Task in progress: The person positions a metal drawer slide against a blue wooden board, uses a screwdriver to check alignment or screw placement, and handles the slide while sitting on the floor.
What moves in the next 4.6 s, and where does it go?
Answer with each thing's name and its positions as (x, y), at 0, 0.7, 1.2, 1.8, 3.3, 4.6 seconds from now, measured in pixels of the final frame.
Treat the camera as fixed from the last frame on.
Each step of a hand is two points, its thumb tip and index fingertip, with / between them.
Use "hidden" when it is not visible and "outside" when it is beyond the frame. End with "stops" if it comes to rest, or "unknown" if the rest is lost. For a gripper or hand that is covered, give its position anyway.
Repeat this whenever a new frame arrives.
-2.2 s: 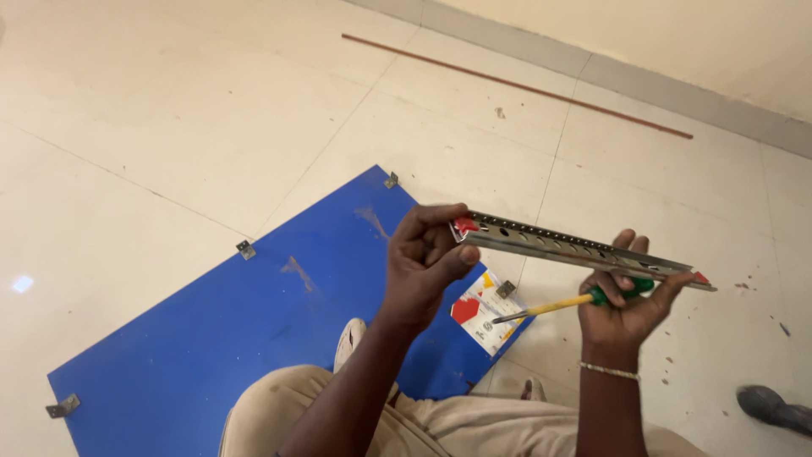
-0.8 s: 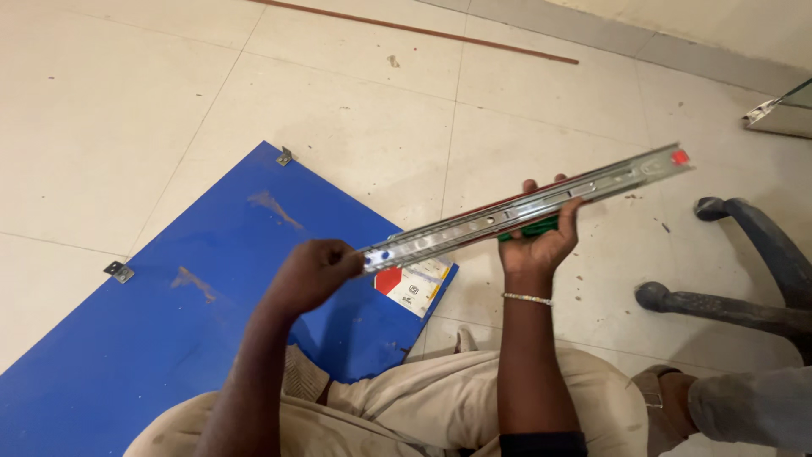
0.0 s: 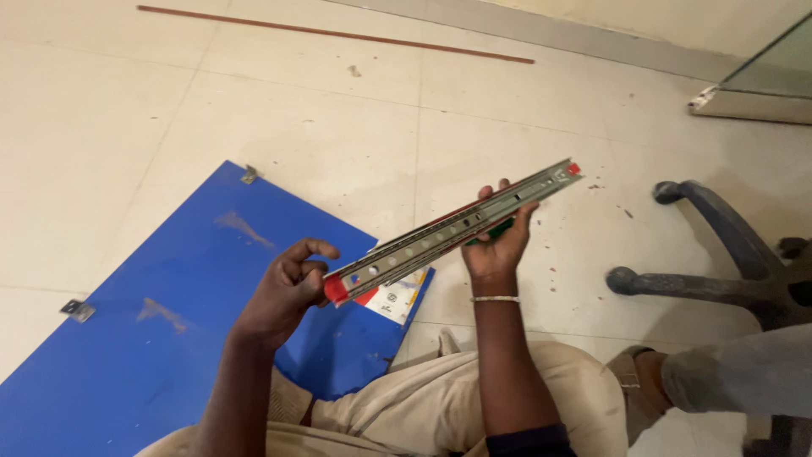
metal drawer slide with red ends: (453, 232) (489, 208) (487, 207) (500, 201) stops
green-handled screwdriver with yellow shaft: (482, 237) (466, 242) (488, 233) (464, 242) (453, 245) (449, 252)
left hand: (320, 277)/(334, 259) (357, 265)/(361, 259) (382, 283)/(383, 286) (372, 266)/(356, 290) (315, 244)/(308, 264) (317, 259)/(309, 270)
right hand: (541, 197)/(506, 182) (532, 197)/(502, 179) (530, 192)/(502, 175) (528, 195)/(515, 174) (539, 202)/(520, 172) (527, 205)/(508, 174)

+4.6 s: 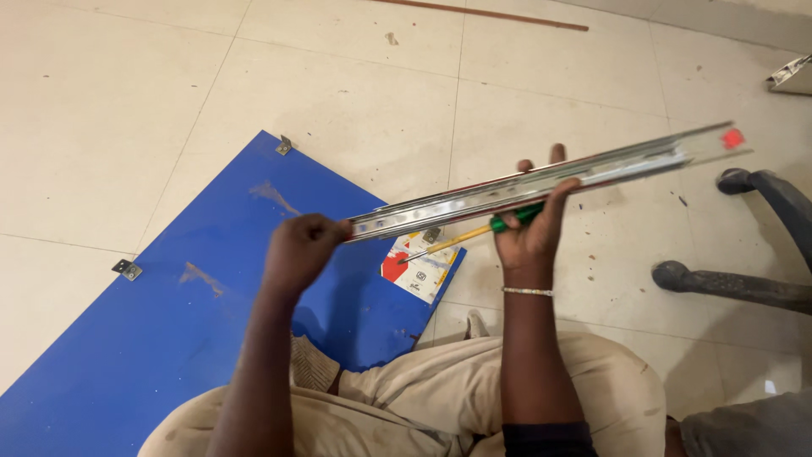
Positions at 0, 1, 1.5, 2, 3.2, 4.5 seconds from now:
metal drawer slide with red ends: (543, 184) (544, 185) (551, 178) (539, 179) (508, 192) (303, 250)
green-handled screwdriver with yellow shaft: (485, 228) (481, 235) (485, 235) (473, 239) (478, 234) (471, 254)
left hand: (347, 225)/(339, 235) (360, 242)/(341, 257) (388, 250)/(353, 269) (398, 246)/(368, 265) (374, 252)/(363, 232) (319, 264)/(305, 244)
right hand: (579, 185)/(559, 149) (562, 185)/(545, 146) (565, 179)/(542, 147) (547, 182)/(521, 152) (563, 177)/(539, 148) (448, 212)/(462, 202)

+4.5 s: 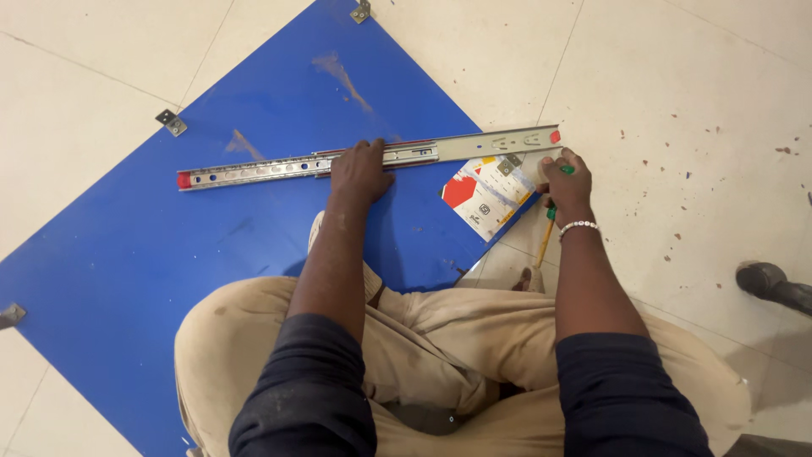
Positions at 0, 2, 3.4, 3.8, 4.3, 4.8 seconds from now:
metal drawer slide with red ends: (374, 157) (438, 133) (439, 152) (358, 158) (351, 159) (367, 175)
green-handled screwdriver with yellow shaft: (552, 213) (531, 173) (502, 176) (508, 173) (577, 191) (554, 189)
left hand: (390, 178)/(379, 151) (409, 135)/(406, 141) (428, 163)/(419, 141) (406, 157)/(400, 140) (354, 167)/(353, 153) (362, 166)/(361, 164)
right hand: (544, 160)/(562, 152) (519, 174)/(519, 174) (498, 185)/(505, 185) (499, 168)/(506, 168) (555, 180)/(564, 176) (523, 198)/(535, 198)

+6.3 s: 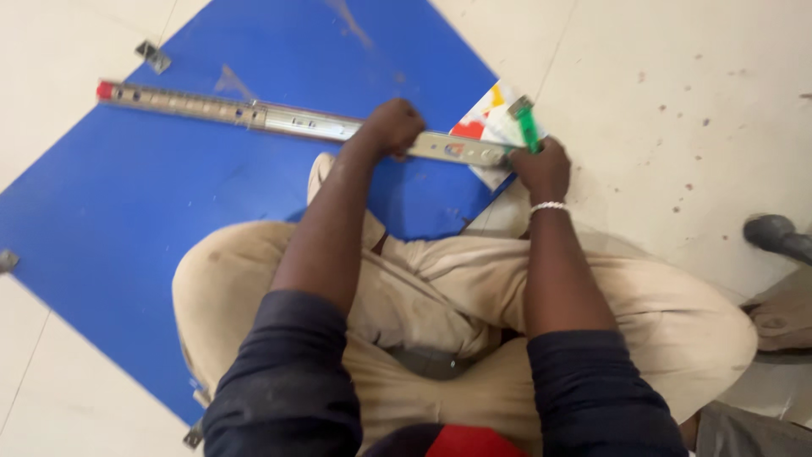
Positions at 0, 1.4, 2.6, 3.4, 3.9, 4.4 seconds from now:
green-handled screwdriver with yellow shaft: (532, 142) (522, 109) (519, 155) (534, 162) (527, 165) (534, 165)
left hand: (412, 134)/(413, 133) (412, 92)/(414, 93) (437, 110)/(441, 112) (457, 120)/(447, 116) (446, 121)/(445, 121) (451, 100)/(456, 94)
right hand: (509, 155)/(529, 152) (500, 118)/(506, 115) (504, 188)/(520, 175) (520, 198)/(534, 183) stops

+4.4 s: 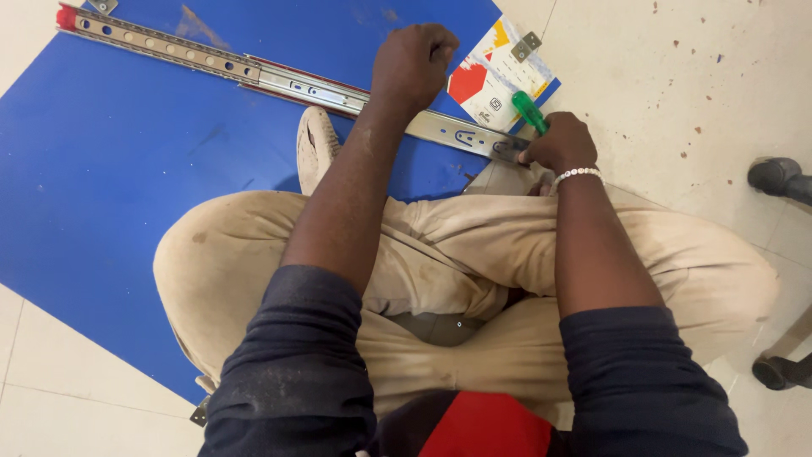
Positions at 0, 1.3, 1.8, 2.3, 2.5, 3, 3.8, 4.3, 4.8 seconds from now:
green-handled screwdriver with yellow shaft: (538, 122) (543, 119) (539, 121) (540, 124) (544, 120) (680, 55) (669, 61) (599, 69) (561, 87)
left hand: (446, 53)/(452, 45) (449, 64)/(450, 64) (449, 63)/(452, 63) (456, 71)/(463, 69) (463, 68)/(469, 62) (494, 84)/(507, 64) (489, 103)/(512, 95) (505, 128)/(523, 121) (491, 140)/(510, 132)
right hand: (523, 162)/(540, 146) (528, 158)/(544, 143) (527, 162)/(544, 146) (524, 162)/(545, 146) (520, 136)/(548, 133) (721, 22)/(693, 23) (685, 43)/(687, 33) (591, 72)/(659, 7) (554, 88)/(601, 42)

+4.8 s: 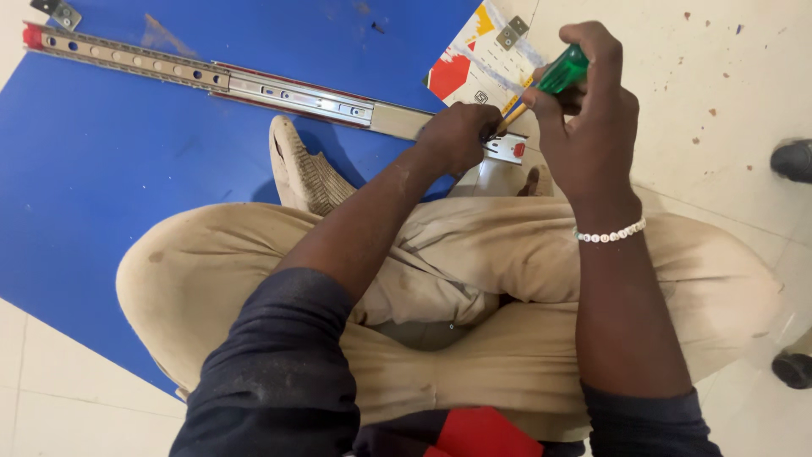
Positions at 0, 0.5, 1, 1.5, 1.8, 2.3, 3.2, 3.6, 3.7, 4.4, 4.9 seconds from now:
green-handled screwdriver with yellow shaft: (539, 88) (526, 97) (523, 103) hidden hidden hidden hidden (497, 119) (491, 119) (488, 133) hidden
left hand: (475, 144)/(494, 134) (482, 139)/(493, 134) (523, 120)/(540, 77) (574, 148)/(569, 116) (576, 167)/(583, 128) (560, 165)/(572, 125) (587, 143)/(577, 117) (600, 136)/(579, 92) (595, 138)/(576, 96) (598, 141)/(581, 112) (578, 166)/(568, 128)
right hand: (528, 93)/(572, 44) (521, 85)/(565, 73) (533, 65)/(583, 96) (528, 97)/(549, 32) (492, 100)/(508, 33) (479, 84)/(513, 15) (494, 79)/(512, 44) (517, 47)/(534, 43) (516, 53)/(538, 43) (517, 58)/(558, 3) (487, 72)/(526, 26)

